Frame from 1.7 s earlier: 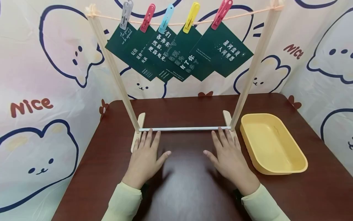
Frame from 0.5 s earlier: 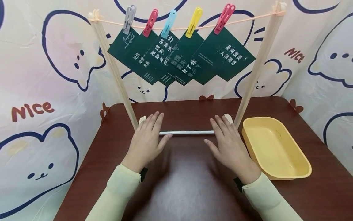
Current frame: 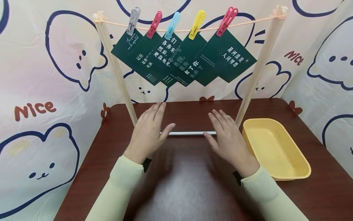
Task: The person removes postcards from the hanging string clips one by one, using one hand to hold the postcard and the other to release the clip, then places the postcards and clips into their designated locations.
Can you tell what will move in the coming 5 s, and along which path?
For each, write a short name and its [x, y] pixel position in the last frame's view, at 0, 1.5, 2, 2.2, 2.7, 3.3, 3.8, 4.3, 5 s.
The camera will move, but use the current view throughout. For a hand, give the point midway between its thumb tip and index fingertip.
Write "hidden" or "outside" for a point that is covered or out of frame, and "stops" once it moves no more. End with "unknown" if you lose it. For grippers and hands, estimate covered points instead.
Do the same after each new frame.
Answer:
left hand: [166, 114] [151, 93] [144, 87] [142, 84] [141, 84] [141, 82] [142, 80] [143, 79] [144, 77]
right hand: [203, 124] [191, 92] [189, 73] [187, 66] [186, 53] [181, 38] [174, 24] [162, 17] [144, 10]

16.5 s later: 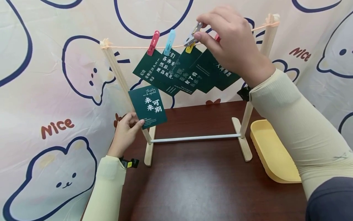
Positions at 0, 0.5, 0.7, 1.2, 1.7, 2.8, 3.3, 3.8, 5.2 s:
gray plastic clip: [194, 34] [202, 33] [206, 35] [212, 41] [224, 43] [241, 65] [246, 74] [249, 84] [267, 105]
green postcard reading 未来可期: [148, 107] [149, 110] [150, 112] [151, 116] [152, 120] [151, 130] [153, 135] [155, 140] [158, 155]
left hand: [139, 118] [140, 121] [140, 123] [140, 127] [141, 130] [140, 140] [141, 143] [142, 148] [146, 163]
right hand: [193, 26] [203, 24] [208, 27] [213, 35] [227, 38] [244, 59] [248, 70] [251, 81] [270, 103]

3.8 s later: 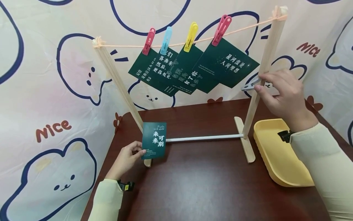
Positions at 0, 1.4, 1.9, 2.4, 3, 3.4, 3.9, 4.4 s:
gray plastic clip: [252, 84] [271, 106] [273, 110] [274, 113] [275, 115] [277, 119] [277, 121] [275, 122]
green postcard reading 未来可期: [154, 141] [158, 156] [158, 157] [158, 159] [159, 161] stops
left hand: [141, 149] [146, 164] [146, 166] [146, 168] [147, 171] stops
right hand: [255, 81] [275, 103] [275, 106] [277, 109] [277, 113] [279, 116] [278, 119] [275, 121]

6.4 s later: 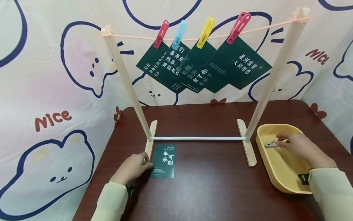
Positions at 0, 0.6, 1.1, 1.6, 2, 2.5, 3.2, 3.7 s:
left hand: [147, 165] [144, 155] [143, 150] [143, 145] [147, 138] [149, 133] [154, 116] [160, 109]
right hand: [272, 141] [276, 137] [283, 128] [284, 114] [280, 109] [273, 93] [253, 75] [248, 75]

